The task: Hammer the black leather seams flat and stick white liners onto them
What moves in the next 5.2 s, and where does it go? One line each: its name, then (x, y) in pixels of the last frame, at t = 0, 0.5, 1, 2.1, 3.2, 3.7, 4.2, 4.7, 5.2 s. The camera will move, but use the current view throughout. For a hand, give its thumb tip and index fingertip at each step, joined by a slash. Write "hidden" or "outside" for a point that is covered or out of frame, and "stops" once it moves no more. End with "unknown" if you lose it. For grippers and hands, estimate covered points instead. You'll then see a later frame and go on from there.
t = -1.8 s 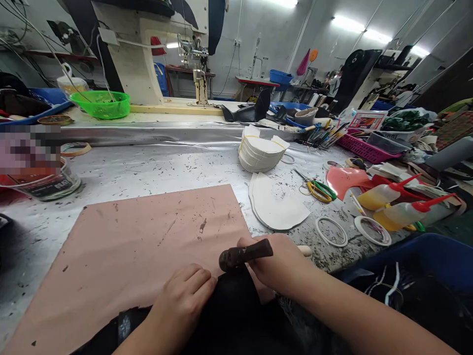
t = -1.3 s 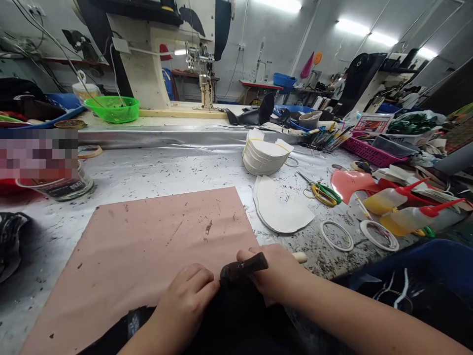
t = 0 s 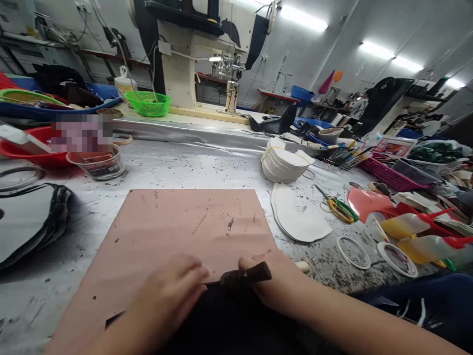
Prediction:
hammer with wooden handle: (251, 275) (207, 293) (188, 292) (176, 299) (135, 311) (100, 333) (95, 337) (70, 345) (143, 326)
black leather shoe upper: (218, 320) (179, 343) (171, 346) outside outside outside outside outside outside
left hand: (200, 287)/(209, 285) (168, 298)/(179, 309) (152, 302)/(168, 313) (139, 319)/(157, 319) (127, 318)/(141, 325) outside/(136, 354) outside outside outside
right hand: (254, 275)/(249, 278) (225, 283)/(218, 289) (217, 279)/(213, 290) (201, 282)/(197, 294) (188, 286)/(181, 298) (173, 291)/(164, 301) (164, 296)/(156, 304) (140, 304)/(136, 311) (184, 290)/(179, 298)

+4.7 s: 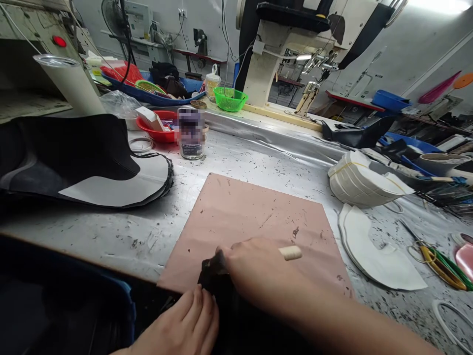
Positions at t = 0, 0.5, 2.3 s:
hammer with wooden handle: (223, 266) (280, 279) outside
black leather shoe upper: (240, 325) (248, 321) (304, 241)
right hand: (231, 259)/(227, 263) (267, 264)/(261, 269) (356, 279)/(345, 253)

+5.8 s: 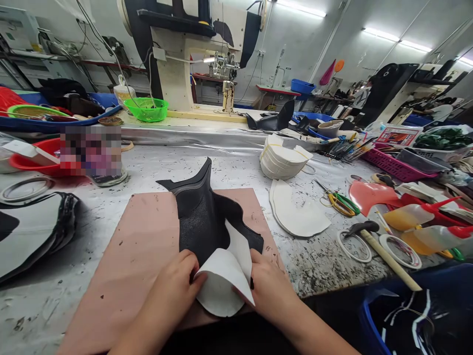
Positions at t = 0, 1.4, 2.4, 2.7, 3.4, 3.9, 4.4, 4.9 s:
black leather shoe upper: (207, 227) (209, 213) (206, 218) (213, 220) (213, 219) (213, 221) (211, 220) (210, 219)
white curved liner: (225, 278) (219, 265) (218, 278) (212, 275) (224, 278) (226, 279) (225, 276) (229, 267)
left hand: (198, 269)/(194, 278) (239, 254)/(242, 230) (211, 264)/(205, 240) (201, 237)/(200, 216) (226, 301)/(224, 259) (228, 323)/(230, 264) (227, 321)/(230, 264) (229, 291)/(229, 265)

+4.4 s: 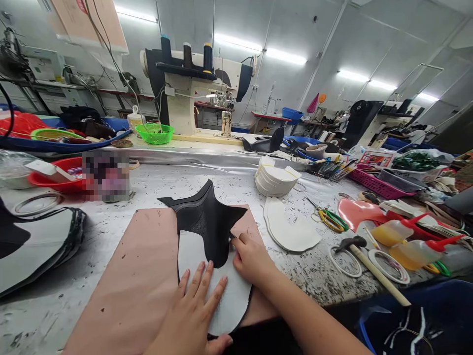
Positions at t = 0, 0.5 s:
white curved liner: (223, 293) (227, 283)
left hand: (224, 338)/(228, 278) (227, 305)/(228, 279)
right hand: (239, 255)/(231, 247) (236, 244)/(229, 242)

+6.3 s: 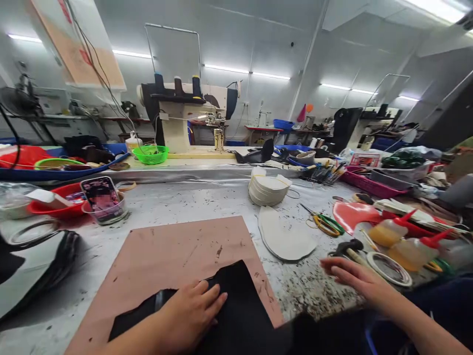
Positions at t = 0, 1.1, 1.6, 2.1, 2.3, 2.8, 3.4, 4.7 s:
hammer with wooden handle: (353, 254) (353, 254) (356, 249) (284, 290) (286, 291) (279, 277) (277, 276) (268, 284)
black leather shoe upper: (225, 311) (279, 316) (264, 319) (254, 321) (254, 322) (258, 319) (255, 323) (247, 331)
right hand: (334, 278)/(321, 272) outside/(305, 321) (357, 252)/(357, 253) (296, 299)/(290, 298) (283, 297)/(279, 299) (275, 278)/(274, 280) (269, 283)/(267, 283) (264, 285)/(259, 288)

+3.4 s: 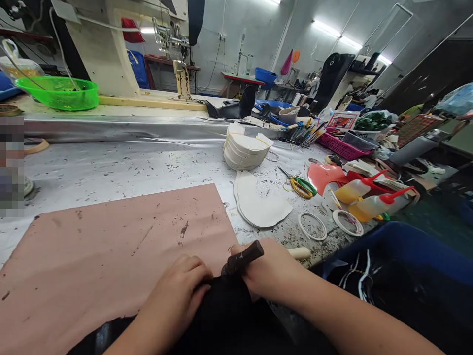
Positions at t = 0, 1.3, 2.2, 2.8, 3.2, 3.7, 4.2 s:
hammer with wooden handle: (249, 256) (239, 269) (221, 277) (173, 301) (169, 307) (157, 315) (146, 332)
black leather shoe upper: (222, 320) (210, 338) outside outside outside outside outside
left hand: (204, 279)/(215, 284) (179, 326)/(206, 304) (122, 340)/(141, 335) outside outside outside outside
right hand: (240, 268)/(237, 267) (234, 274)/(228, 277) (215, 291)/(209, 291) (162, 315)/(157, 321) (157, 315)/(150, 324) (147, 321)/(140, 333) (131, 333)/(124, 347)

